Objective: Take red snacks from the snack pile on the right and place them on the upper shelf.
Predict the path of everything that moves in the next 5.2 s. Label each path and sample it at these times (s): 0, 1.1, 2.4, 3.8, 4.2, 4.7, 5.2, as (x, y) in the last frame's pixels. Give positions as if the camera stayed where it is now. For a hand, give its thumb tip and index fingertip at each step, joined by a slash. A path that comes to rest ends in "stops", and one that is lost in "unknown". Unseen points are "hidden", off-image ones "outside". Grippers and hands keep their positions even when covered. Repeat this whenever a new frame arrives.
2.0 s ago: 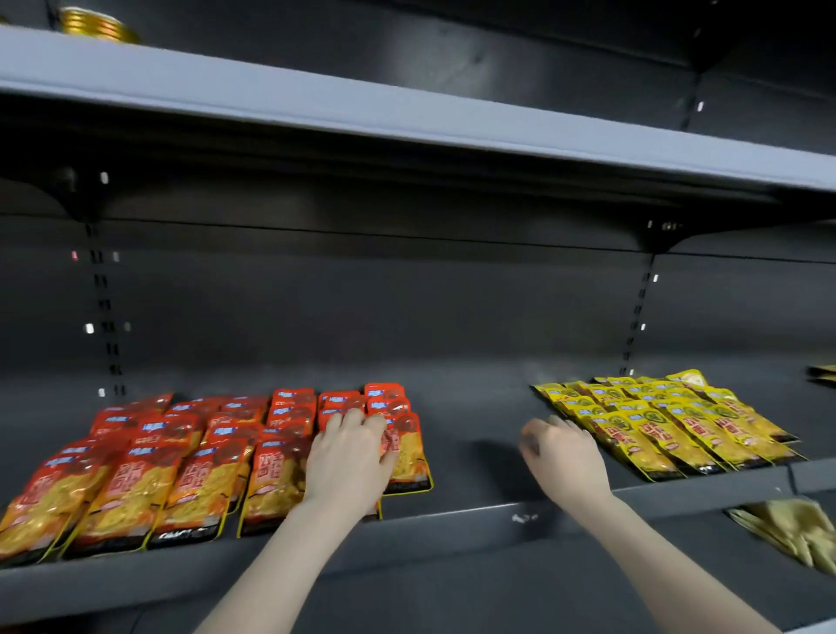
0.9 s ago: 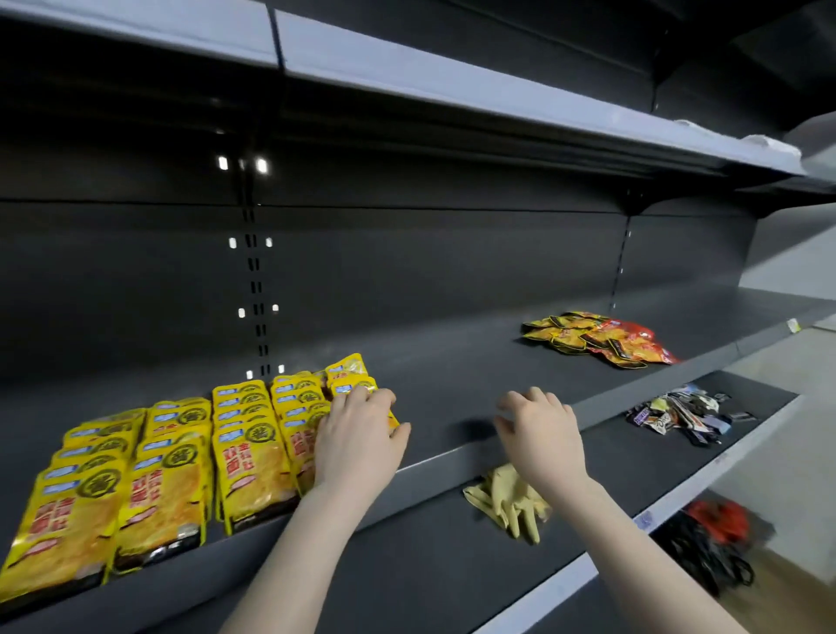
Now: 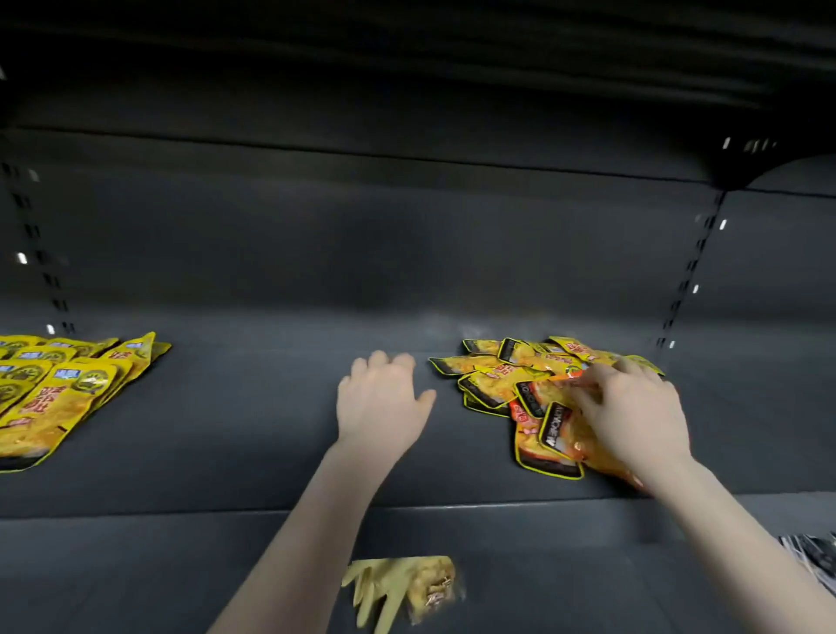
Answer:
red snack packet: (536, 444) (522, 463) (452, 433) outside outside outside outside
red snack packet: (579, 438) (574, 447) (564, 416) (171, 355) (33, 320) outside outside
left hand: (427, 380)/(404, 361) (545, 447)/(482, 395) (474, 438)/(464, 424) outside outside outside outside
right hand: (571, 383)/(586, 380) (586, 467)/(586, 417) (574, 434)/(580, 401) (179, 338)/(182, 333) (33, 298)/(38, 292) outside outside

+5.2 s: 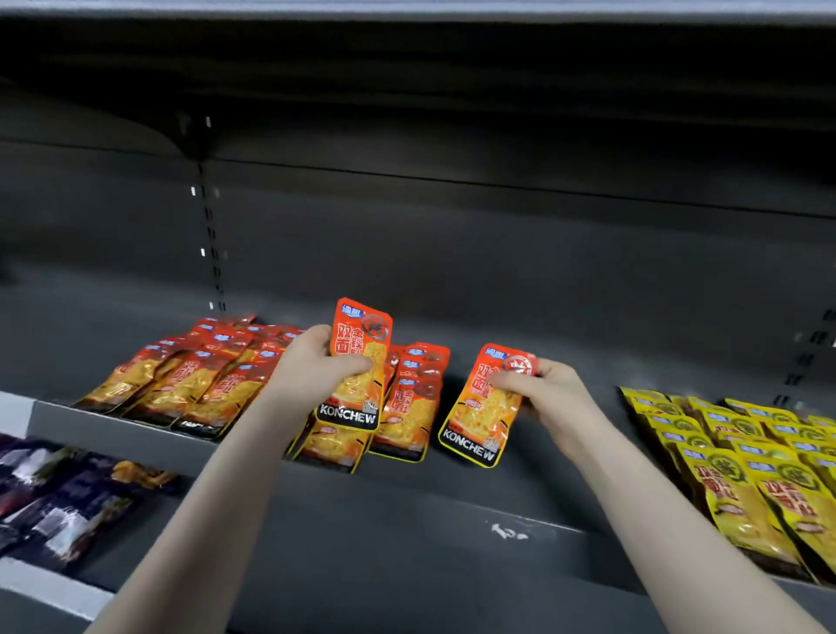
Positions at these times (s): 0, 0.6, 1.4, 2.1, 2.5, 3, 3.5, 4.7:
red snack packet: (355, 365) (327, 364) (386, 361) (487, 389) (496, 383) (498, 374) (487, 375) (451, 376)
red snack packet: (487, 404) (399, 433) (392, 428) stops
left hand: (373, 363)/(366, 354) (336, 359)/(330, 351) (394, 353)/(385, 340) (493, 382)/(476, 368) (497, 385)/(483, 374) (489, 379)/(479, 363) (478, 377)/(469, 361) (567, 386)/(544, 370)
right hand: (490, 382)/(494, 372) (396, 416)/(402, 394) (458, 388)/(466, 372) (562, 397)/(566, 387) (556, 399)/(559, 389) (559, 406)/(557, 397) (558, 403)/(557, 397) (693, 419)/(694, 406)

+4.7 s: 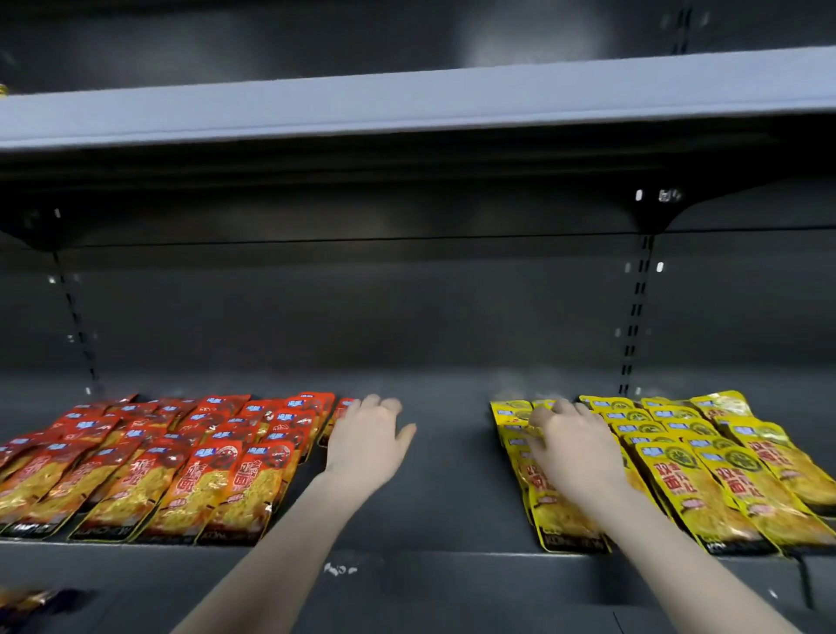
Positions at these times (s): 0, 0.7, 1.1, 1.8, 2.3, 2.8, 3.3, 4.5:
left hand: (411, 413)/(398, 400) (740, 443)/(697, 419) outside outside outside outside outside outside
right hand: (520, 423)/(527, 411) outside outside outside outside outside outside outside

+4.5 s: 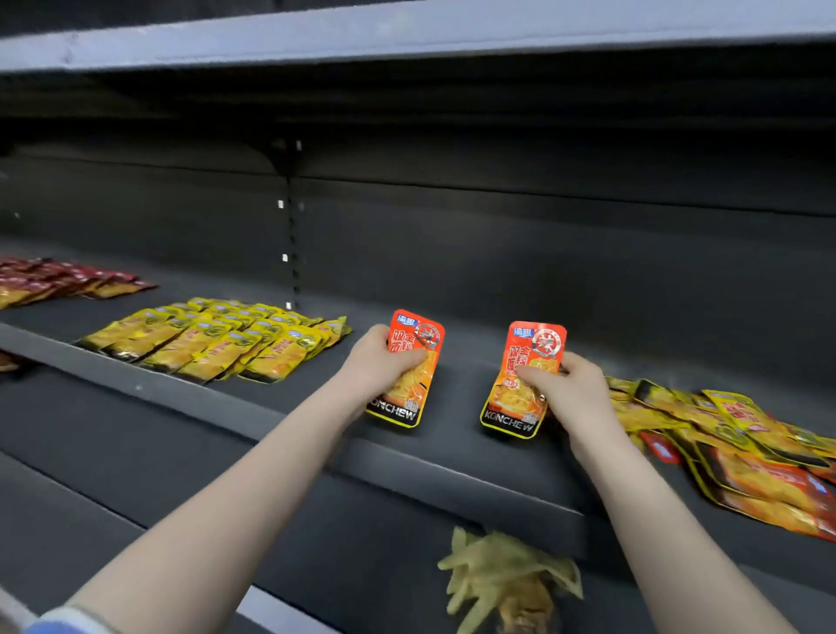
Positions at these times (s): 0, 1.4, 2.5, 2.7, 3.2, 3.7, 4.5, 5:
red snack packet: (406, 369) (7, 243) (46, 249) (45, 259) (57, 281) (65, 286) (34, 279) (34, 279)
red snack packet: (525, 379) (99, 274) (111, 305) (116, 308) hidden hidden hidden hidden
left hand: (431, 353)/(417, 347) (37, 238)/(38, 238) (80, 252)/(95, 239) (80, 263)/(100, 240) (92, 289)/(115, 264) (97, 293)/(125, 272) (95, 267)/(107, 257) (97, 290)/(112, 277)
right hand: (520, 369)/(527, 360) (103, 269)/(103, 265) (117, 287)/(136, 293) (128, 278)/(141, 290) (142, 288)/(149, 292) (141, 286)/(154, 294) (139, 277)/(152, 282) (169, 308)/(191, 306)

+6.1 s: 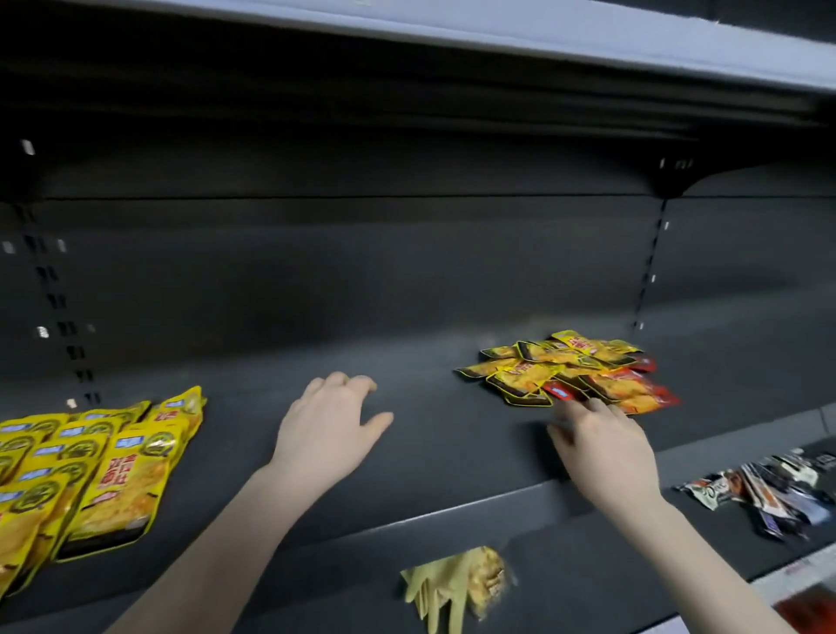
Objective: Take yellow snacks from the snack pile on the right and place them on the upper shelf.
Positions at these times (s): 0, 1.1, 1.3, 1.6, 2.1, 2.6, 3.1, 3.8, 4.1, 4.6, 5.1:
yellow snack packet: hidden hidden (506, 363) (504, 365) (503, 365) (482, 381) (476, 384) (427, 379) (311, 371) outside (4, 402)
yellow snack packet: (551, 353) (551, 353) (551, 353) (551, 353) (551, 353) (548, 362) (552, 379) (534, 362) (445, 382) (199, 451) (122, 516)
yellow snack packet: (522, 379) (533, 377) (537, 388) (530, 393) stops
left hand: (390, 400)/(375, 372) (540, 385)/(506, 357) (531, 373)/(510, 378) (513, 370)/(492, 371) (501, 362)/(485, 373) (515, 377)/(475, 385) (491, 380)/(482, 377) (441, 374)/(428, 368) (330, 365)/(322, 361) (23, 371)/(19, 365) (16, 386)/(18, 383)
right hand: (557, 441)/(569, 433) (614, 373)/(622, 374) (611, 376)/(621, 375) (608, 378)/(619, 377) (591, 351)/(591, 351) (558, 364)/(552, 346) (562, 381)/(542, 361) (542, 361)/(542, 347) (448, 363)/(450, 355) (210, 416)/(211, 409) (119, 481)/(125, 459)

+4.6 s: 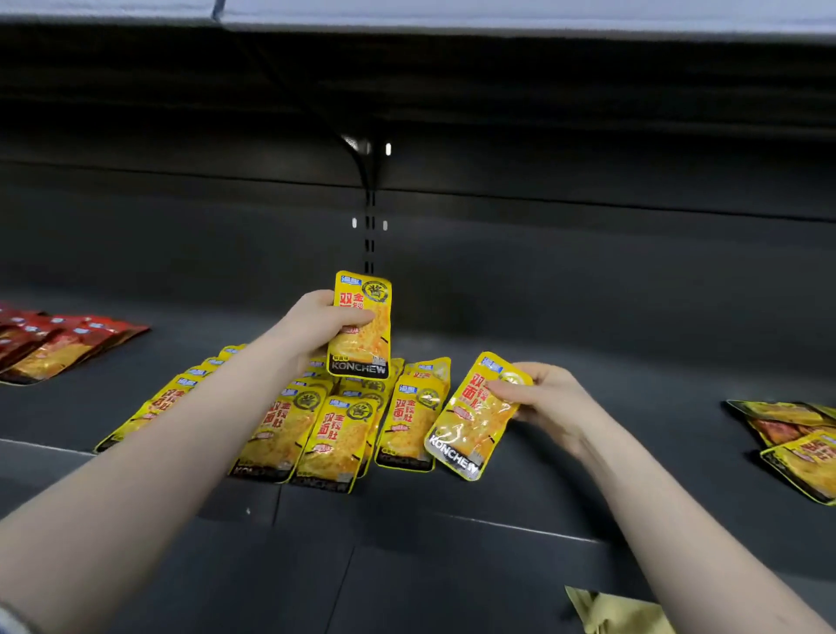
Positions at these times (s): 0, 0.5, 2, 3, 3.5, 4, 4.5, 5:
yellow snack packet: (361, 324) (360, 336) (408, 429) (412, 457) (412, 463) hidden hidden hidden
yellow snack packet: (477, 416) (413, 447) hidden hidden hidden hidden hidden hidden
yellow snack packet: (807, 464) (807, 464) (807, 464) (807, 464) (807, 464) (807, 464) (811, 472) (783, 465)
left hand: (376, 317)/(372, 312) (367, 327)/(366, 325) (416, 418)/(425, 365) (427, 422)/(430, 394) (521, 393)/(506, 370) (773, 431)/(726, 417) outside/(783, 424) (812, 465)/(778, 437)
right hand: (488, 389)/(488, 383) (411, 419)/(415, 403) (505, 408)/(511, 415) (520, 411)/(531, 414) (670, 399)/(677, 396) outside outside outside

